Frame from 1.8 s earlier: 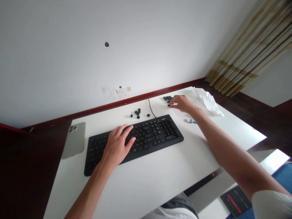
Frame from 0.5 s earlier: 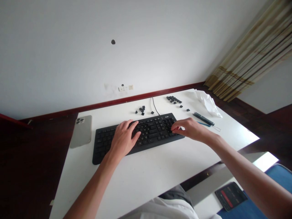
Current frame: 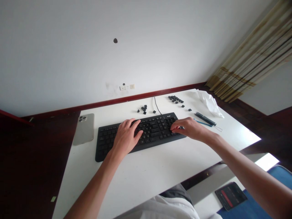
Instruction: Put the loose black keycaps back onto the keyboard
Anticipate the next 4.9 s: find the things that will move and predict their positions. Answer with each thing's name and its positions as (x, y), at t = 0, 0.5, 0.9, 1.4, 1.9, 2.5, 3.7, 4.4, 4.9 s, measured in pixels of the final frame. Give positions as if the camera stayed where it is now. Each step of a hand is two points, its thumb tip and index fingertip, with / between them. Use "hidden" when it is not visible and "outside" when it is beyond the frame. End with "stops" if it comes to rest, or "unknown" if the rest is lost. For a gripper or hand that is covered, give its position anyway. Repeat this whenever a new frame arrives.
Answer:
black keycap: (177, 102) (177, 102) (177, 102) (177, 102) (177, 102) (181, 119) (187, 124) (175, 128) (174, 129)
left hand: (141, 130)/(141, 121) (141, 130)/(141, 121) (141, 130)/(141, 121) (142, 130)/(140, 121) (154, 136)/(154, 126) (177, 149)/(180, 133) (174, 146)/(176, 135) stops
right hand: (173, 131)/(171, 131) (174, 134)/(170, 134) (172, 135)/(169, 137) (183, 108)/(181, 106) (179, 104)/(176, 102) (182, 119)/(181, 117) (187, 126)/(186, 123) (177, 129)/(174, 130) (179, 131)/(173, 130)

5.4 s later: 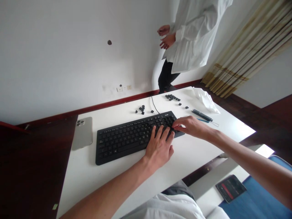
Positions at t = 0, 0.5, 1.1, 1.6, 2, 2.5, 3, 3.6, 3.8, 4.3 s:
right hand: (175, 128)/(172, 129) (175, 132)/(170, 130) (176, 131)/(172, 130) (176, 131)/(172, 129) (176, 131)/(172, 130) (187, 125)/(182, 122) (184, 112)/(179, 110) (187, 96)/(184, 91) (187, 97)/(183, 93) (176, 99)/(176, 94)

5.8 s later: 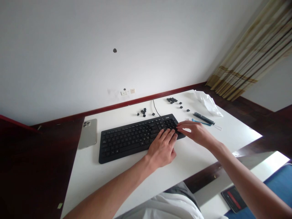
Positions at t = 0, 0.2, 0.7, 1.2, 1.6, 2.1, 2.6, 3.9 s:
left hand: (174, 148)/(177, 135) (174, 148)/(177, 135) (174, 148)/(177, 134) (174, 148)/(177, 134) (174, 148)/(177, 135) (174, 148)/(177, 134) (179, 143)/(178, 132) (177, 143)/(178, 133)
right hand: (179, 129)/(177, 129) (180, 129)/(177, 128) (179, 129)/(175, 127) (178, 128)/(176, 131) (179, 127)/(176, 132) (176, 125)/(175, 128) (164, 106)/(163, 106) (174, 102)/(171, 101)

